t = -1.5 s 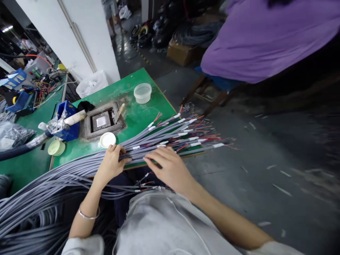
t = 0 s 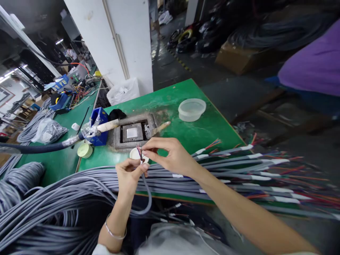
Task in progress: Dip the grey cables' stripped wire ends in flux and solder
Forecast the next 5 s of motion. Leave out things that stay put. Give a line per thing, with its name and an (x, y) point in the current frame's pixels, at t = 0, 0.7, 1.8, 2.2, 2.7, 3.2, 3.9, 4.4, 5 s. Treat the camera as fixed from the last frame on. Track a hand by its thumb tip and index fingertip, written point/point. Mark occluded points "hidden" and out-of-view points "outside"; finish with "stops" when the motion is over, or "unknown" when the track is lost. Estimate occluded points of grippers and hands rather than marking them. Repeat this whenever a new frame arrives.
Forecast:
grey cable with stripped coloured wires: (147, 188) (146, 186) (142, 196) (144, 192) (144, 196) (143, 196) (141, 198) (140, 197) (141, 195)
left hand: (149, 163)/(142, 167) (147, 156)/(146, 161) (141, 156)/(142, 161) (146, 158)/(143, 163) (146, 159)/(144, 159) (143, 156)/(142, 157) (142, 156)/(143, 157) (140, 156)/(142, 154) (136, 152)/(136, 152)
right hand: (144, 151)/(140, 154) (152, 136)/(149, 141) (141, 152)/(143, 146) (144, 153)/(146, 147) (144, 153)/(144, 148) (143, 152)/(145, 147) (143, 151)/(145, 150) (143, 151)/(145, 148) (141, 153)/(140, 150)

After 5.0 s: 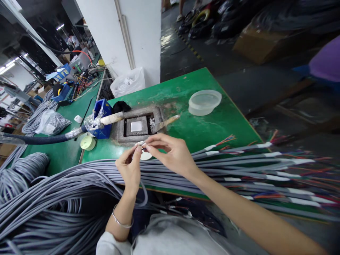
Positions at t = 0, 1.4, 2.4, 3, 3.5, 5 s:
grey cable with stripped coloured wires: (144, 189) (140, 186) (132, 166) (136, 149) stops
left hand: (140, 146)/(140, 146) (144, 148)/(137, 156) (135, 136)/(136, 138) (135, 123)/(138, 124) stops
right hand: (146, 147)/(145, 144) (152, 140)/(152, 146) (164, 128)/(164, 134) (169, 124)/(169, 131) (170, 122)/(170, 131) (172, 123)/(173, 130)

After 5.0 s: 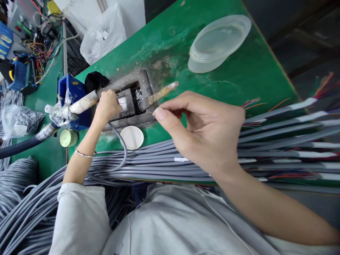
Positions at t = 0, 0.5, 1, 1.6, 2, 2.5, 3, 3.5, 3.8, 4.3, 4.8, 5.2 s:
grey cable with stripped coloured wires: (121, 139) (123, 166) (135, 188) (133, 183) (131, 187) (133, 188) (133, 189) (132, 192) (132, 201) (132, 201) (133, 201) (133, 196)
left hand: (116, 107)/(119, 107) (112, 121)/(116, 116) (133, 152)/(123, 144) (124, 141)/(122, 147) (131, 144)/(128, 152) (125, 145)/(127, 148) (126, 148)/(128, 150) (114, 146)/(122, 147) (121, 152)/(126, 155) (121, 150)/(125, 155) (123, 152)/(130, 156) (123, 149)/(130, 154)
right hand: (156, 111)/(159, 125) (146, 122)/(146, 131) (124, 146)/(125, 143) (128, 138)/(129, 141) (127, 139)/(128, 142) (120, 149)/(128, 149) (124, 146)/(125, 146) (127, 150)/(127, 157) (127, 145)/(126, 149) (128, 145)/(127, 148) (129, 143)/(127, 144) (129, 143)/(129, 150)

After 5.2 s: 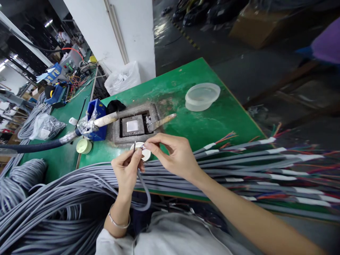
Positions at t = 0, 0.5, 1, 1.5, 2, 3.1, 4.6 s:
grey cable with stripped coloured wires: (144, 185) (143, 192) (142, 192) (138, 195) (136, 193) (137, 168) (138, 158)
left hand: (140, 148)/(143, 155) (142, 151)/(143, 158) (139, 150)/(139, 157) (139, 153)/(139, 161) (138, 151)/(136, 163) (131, 136)/(131, 143) (137, 124)/(136, 131)
right hand: (145, 144)/(144, 150) (144, 145)/(144, 150) (148, 137)/(147, 149) (145, 149)/(141, 153) (157, 132)/(156, 139) (163, 129)/(162, 135) (171, 122)/(170, 129)

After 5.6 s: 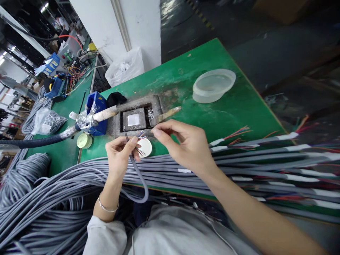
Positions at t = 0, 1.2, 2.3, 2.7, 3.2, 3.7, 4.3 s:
grey cable with stripped coloured wires: (140, 174) (143, 182) (140, 181) (137, 186) stops
left hand: (141, 138)/(140, 145) (139, 149)/(137, 155) (131, 147)/(130, 161) (136, 151)/(130, 162) (133, 153)/(128, 163) (134, 153)/(128, 162) (134, 153)/(127, 165)
right hand: (152, 133)/(151, 137) (148, 135)/(146, 136) (139, 148)/(138, 153) (143, 153)/(142, 159) (145, 150)/(144, 156) (141, 151)/(139, 157) (141, 150)/(142, 156)

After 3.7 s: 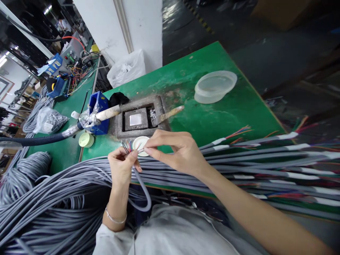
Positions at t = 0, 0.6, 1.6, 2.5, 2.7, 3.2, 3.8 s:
grey cable with stripped coloured wires: (142, 184) (141, 183) (136, 177) (129, 154) (133, 144) (138, 138) (140, 139)
left hand: (139, 149)/(132, 159) (138, 149)/(131, 162) (141, 148)/(136, 151) (132, 125)/(130, 128) (134, 117)/(132, 119) (139, 116)/(139, 116) (141, 117)/(140, 117)
right hand: (146, 148)/(144, 154) (146, 146)/(146, 153) (157, 133)/(158, 139) (174, 119)/(175, 126) (177, 116)/(179, 123) (180, 114)/(179, 121) (180, 115)/(181, 120)

